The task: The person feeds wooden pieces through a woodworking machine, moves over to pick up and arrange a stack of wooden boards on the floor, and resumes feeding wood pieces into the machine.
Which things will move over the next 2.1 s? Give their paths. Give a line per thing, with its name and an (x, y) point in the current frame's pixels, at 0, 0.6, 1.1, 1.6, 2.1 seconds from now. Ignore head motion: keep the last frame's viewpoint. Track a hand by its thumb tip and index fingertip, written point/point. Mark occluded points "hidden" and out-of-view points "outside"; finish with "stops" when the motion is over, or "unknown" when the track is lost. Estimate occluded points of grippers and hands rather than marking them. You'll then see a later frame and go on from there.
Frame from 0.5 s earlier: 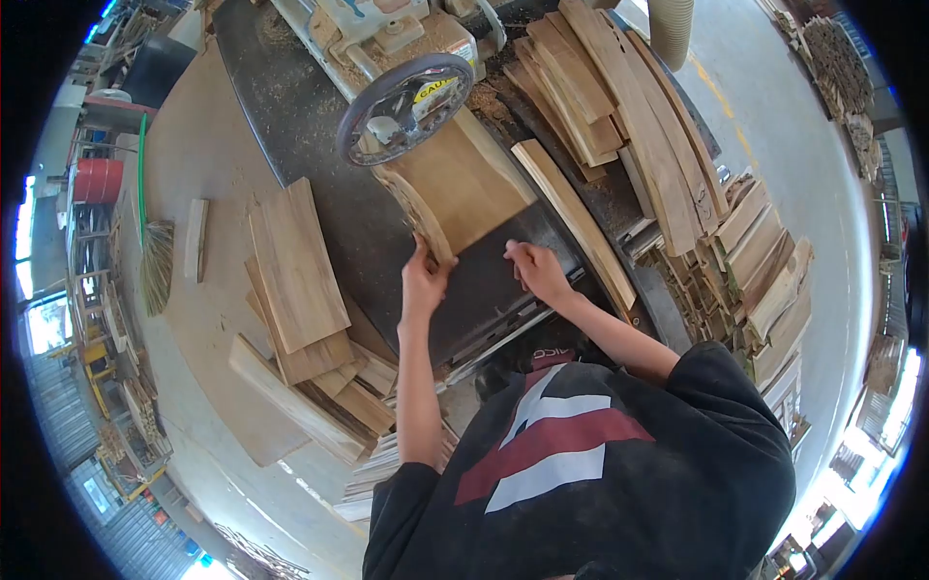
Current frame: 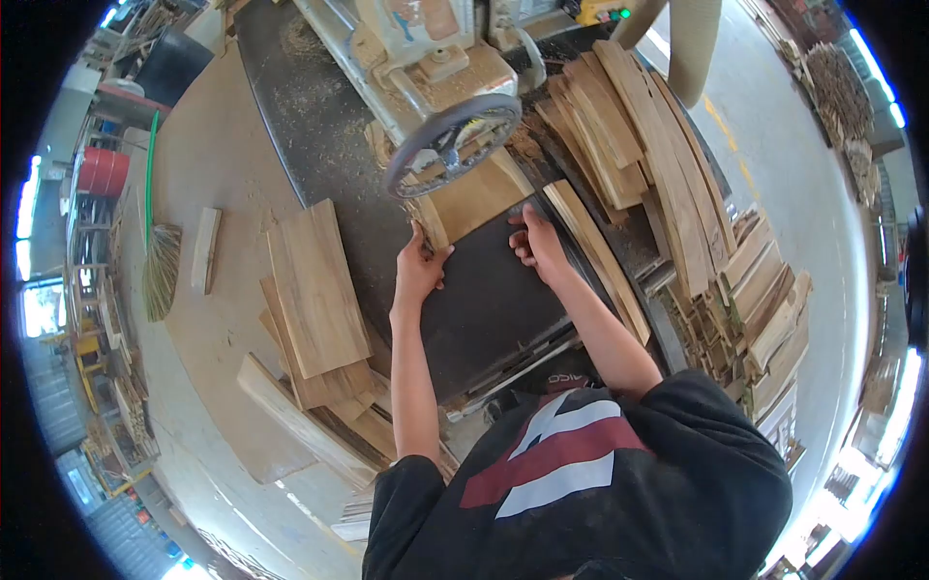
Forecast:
wide live-edge wooden board: (451, 175) (444, 175) (447, 175) (451, 181) (401, 140)
left hand: (449, 249)/(414, 222) (447, 248)/(413, 223) (444, 256)/(416, 228) (432, 254)/(424, 252) (407, 209)/(398, 218)
right hand: (527, 206)/(513, 225) (519, 192)/(510, 214) (514, 191)/(505, 212) (518, 191)/(514, 211) (478, 163)/(478, 174)

